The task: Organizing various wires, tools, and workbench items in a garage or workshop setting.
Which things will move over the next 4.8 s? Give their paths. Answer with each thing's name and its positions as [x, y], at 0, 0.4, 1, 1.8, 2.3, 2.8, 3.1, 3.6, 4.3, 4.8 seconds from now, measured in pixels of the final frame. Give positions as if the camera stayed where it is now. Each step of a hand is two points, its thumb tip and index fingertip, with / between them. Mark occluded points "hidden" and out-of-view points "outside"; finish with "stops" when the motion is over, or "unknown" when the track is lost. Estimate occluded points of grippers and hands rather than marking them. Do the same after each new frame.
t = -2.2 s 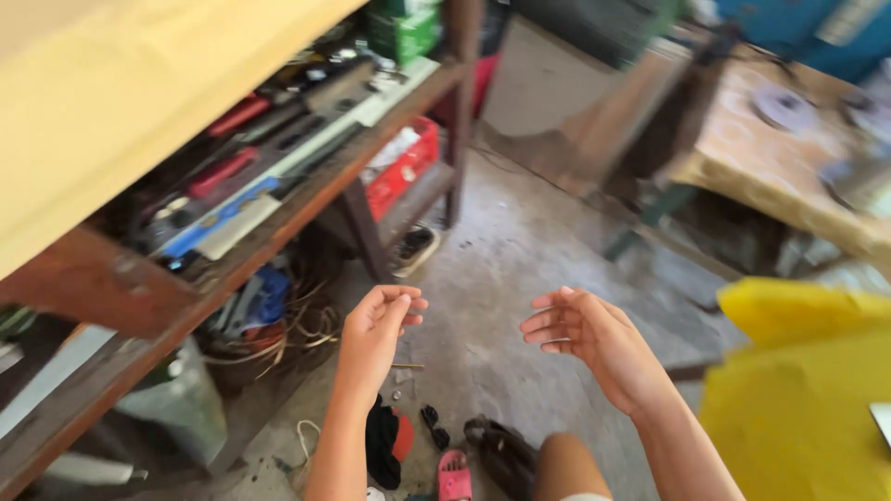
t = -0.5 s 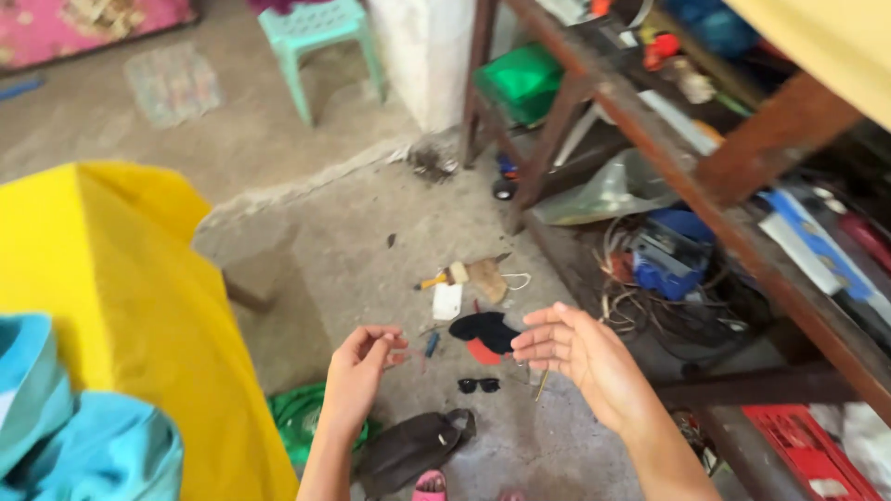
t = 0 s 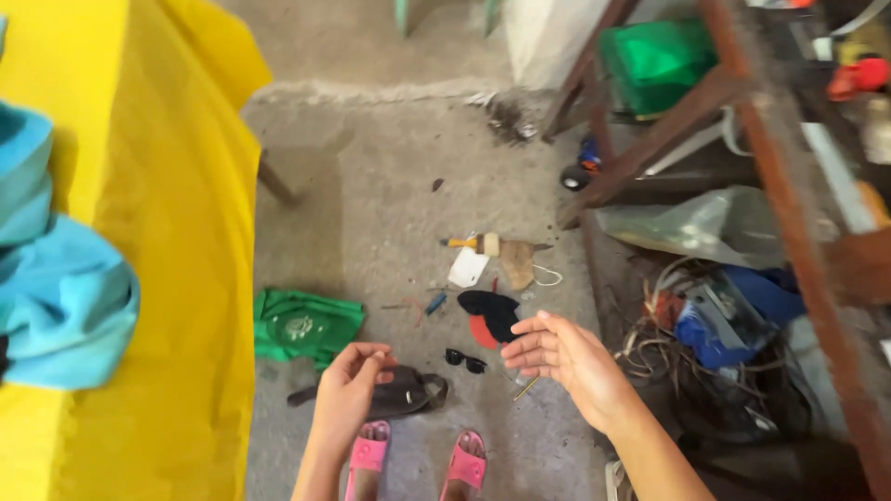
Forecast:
short blue pipe piece: [436, 302] [436, 302] [436, 302] [436, 302] [454, 281] [453, 281] [502, 263] [539, 274] [544, 274] [546, 271]
black sock: [491, 310] [491, 310] [491, 310] [491, 310] [491, 310] [491, 310] [491, 310] [491, 310] [514, 297] [497, 254]
left hand: [377, 356]/[388, 352] [397, 375]/[404, 370] [441, 319]/[445, 319] [452, 278]/[453, 279] [454, 284]/[456, 274] [455, 283]/[454, 282] [496, 269]/[499, 266] [530, 273]/[533, 270] [497, 298]/[499, 294] [491, 252]/[481, 241]
right hand: [548, 315]/[517, 334] [543, 303]/[518, 307] [560, 305]/[541, 305] [567, 283]/[546, 283] [529, 283]/[522, 283] [530, 279]/[525, 280] [535, 280]/[532, 279] [531, 277]/[537, 269] [537, 274]/[541, 271] [540, 270]/[542, 267]

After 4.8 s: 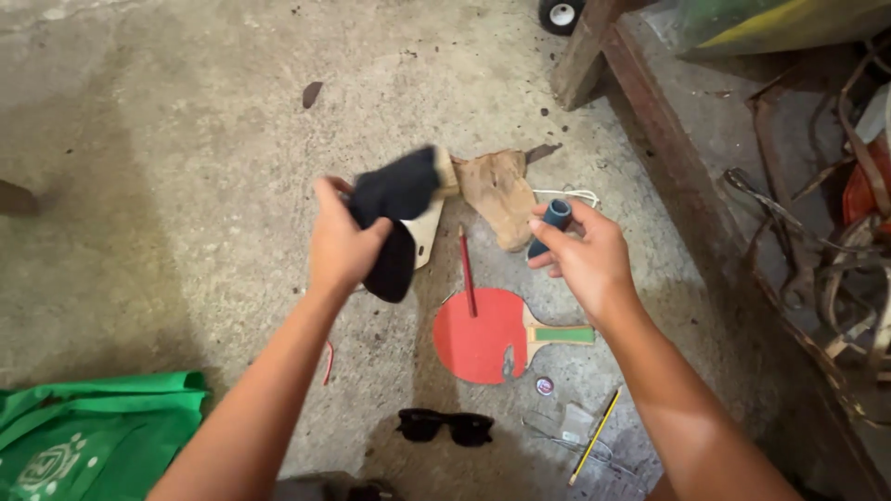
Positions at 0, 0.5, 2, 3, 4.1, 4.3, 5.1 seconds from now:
short blue pipe piece: [550, 228] [513, 238] [520, 269] [445, 288] [442, 290] [430, 294] [457, 251]
black sock: [391, 216] [313, 230] [278, 271] stops
red pencil: [466, 271] [466, 271] [449, 256] [421, 273] [418, 274] [404, 276] [443, 239]
short red wire: [329, 356] [329, 356] [329, 356] [329, 356] [343, 344] [337, 337] [380, 191]
metal drill bit: [269, 367] [269, 367] [269, 367] hidden hidden [322, 349] [395, 238]
left hand: [387, 220]/[349, 199] [294, 254]/[293, 226] [432, 280]/[429, 260] [284, 360]/[297, 325] [303, 350]/[299, 347] [290, 352]/[295, 345] [357, 221]/[362, 210]
right hand: [535, 224]/[535, 216] [502, 232]/[501, 225] [502, 240]/[502, 246] [411, 254]/[416, 269] [407, 259]/[414, 271] [394, 267]/[401, 274] [439, 204]/[431, 208]

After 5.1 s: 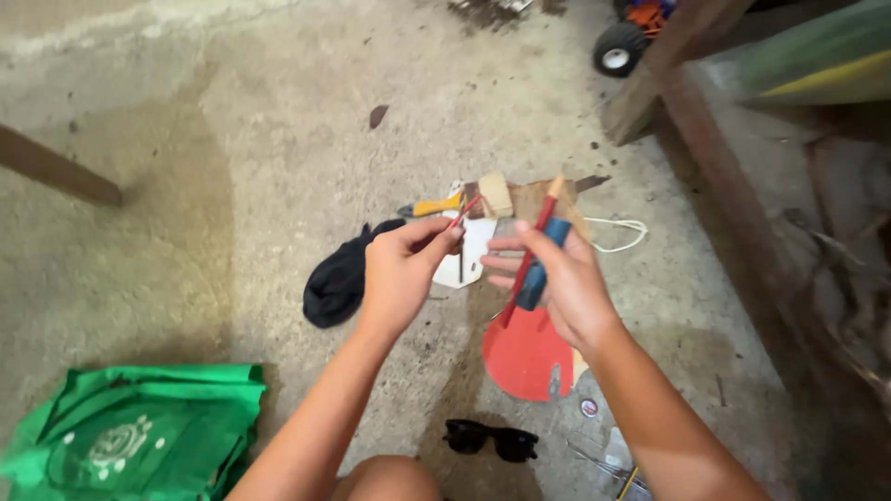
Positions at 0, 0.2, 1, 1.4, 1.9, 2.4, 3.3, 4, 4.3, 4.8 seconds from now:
short blue pipe piece: [542, 264] [580, 252] hidden hidden hidden hidden hidden hidden hidden hidden
red pencil: [530, 253] [567, 233] hidden hidden hidden hidden hidden hidden hidden hidden
short red wire: [466, 207] [582, 142] hidden hidden hidden hidden hidden hidden hidden hidden
metal drill bit: [461, 250] [538, 204] hidden hidden hidden hidden hidden hidden hidden hidden
left hand: [453, 232]/[455, 223] [526, 194]/[530, 186] unknown
right hand: [530, 223]/[518, 225] [564, 207]/[545, 196] unknown

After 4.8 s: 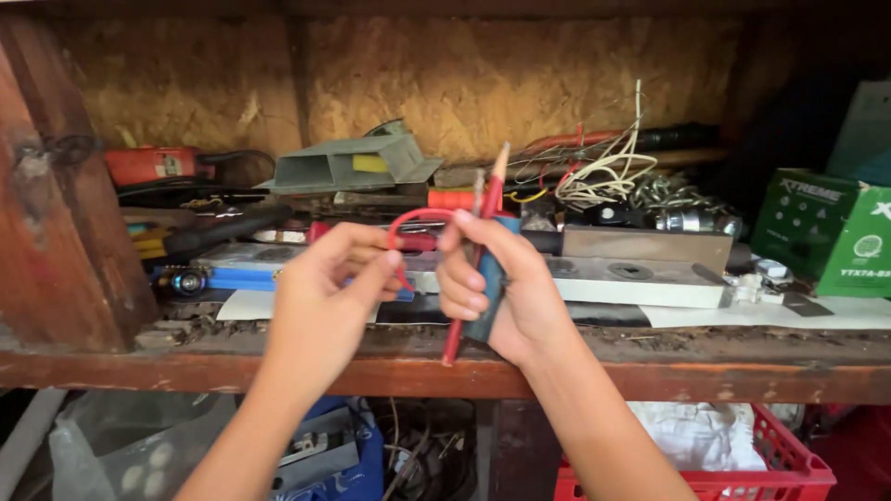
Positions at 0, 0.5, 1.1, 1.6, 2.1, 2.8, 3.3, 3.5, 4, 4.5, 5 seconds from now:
short blue pipe piece: [491, 278] [310, 269] [14, 280] outside outside outside outside outside outside outside [7, 262]
red pencil: [477, 250] [284, 250] outside outside outside outside outside outside outside [6, 205] [61, 241]
short red wire: [411, 217] [209, 251] outside outside outside outside outside outside stops
metal drill bit: [477, 192] [251, 201] outside hidden hidden hidden hidden hidden hidden hidden hidden
left hand: [393, 256]/[395, 246] [211, 273]/[221, 249] outside outside outside outside outside outside outside outside outside
right hand: [469, 218]/[453, 249] [250, 222]/[286, 258] outside/[2, 283] outside outside outside outside outside outside outside outside/[33, 255]

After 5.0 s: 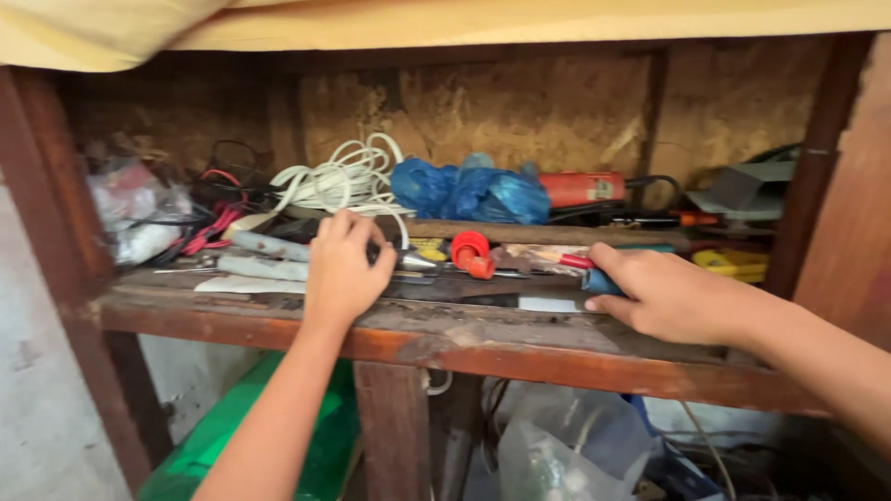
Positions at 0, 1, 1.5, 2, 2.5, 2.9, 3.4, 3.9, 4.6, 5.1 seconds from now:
short blue pipe piece: [599, 281] [625, 297] [641, 295] [648, 292] [650, 300] [680, 292] [713, 288] [713, 288] hidden hidden
red pencil: [572, 260] [602, 285] [602, 298] [610, 289] [595, 294] [631, 286] [631, 286] [631, 286] [631, 286] hidden
left hand: [389, 248]/[379, 244] [594, 308]/[594, 272] [590, 307]/[583, 298] [604, 318]/[591, 294] [565, 297]/[562, 286] [567, 288]/[562, 287] [576, 285]/[573, 285] [663, 330]/[660, 325] outside outside
right hand: [584, 307]/[602, 274] [631, 316]/[644, 279] [644, 324]/[635, 288] [654, 314]/[642, 279] [662, 314]/[645, 278] [719, 310]/[691, 282] [838, 282]/[833, 249] [806, 340]/[828, 285] outside outside

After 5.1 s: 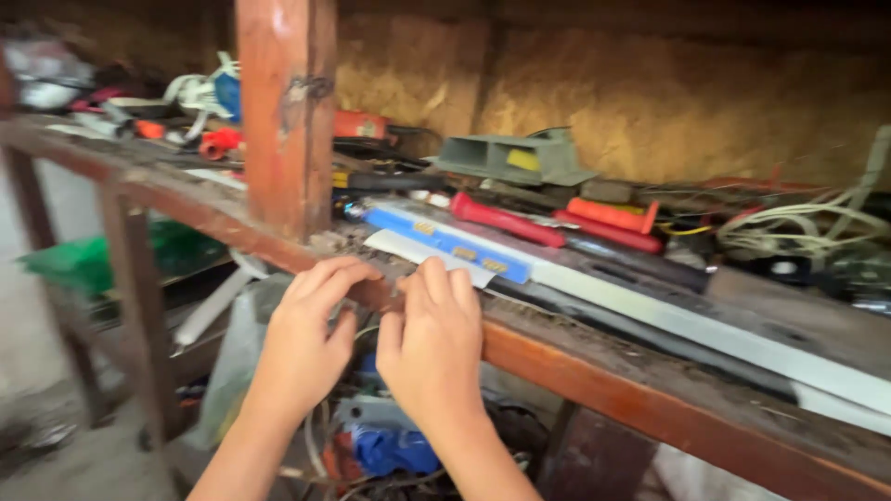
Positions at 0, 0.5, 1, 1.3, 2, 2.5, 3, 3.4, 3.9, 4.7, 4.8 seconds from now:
left hand: [344, 312]/[367, 273] [380, 333]/[406, 283] [339, 405]/[356, 338] outside/[184, 463] outside outside outside outside outside outside outside
right hand: [396, 315]/[402, 291] [434, 328]/[437, 299] [448, 337]/[452, 304] [334, 447]/[326, 413] outside outside outside outside outside outside outside

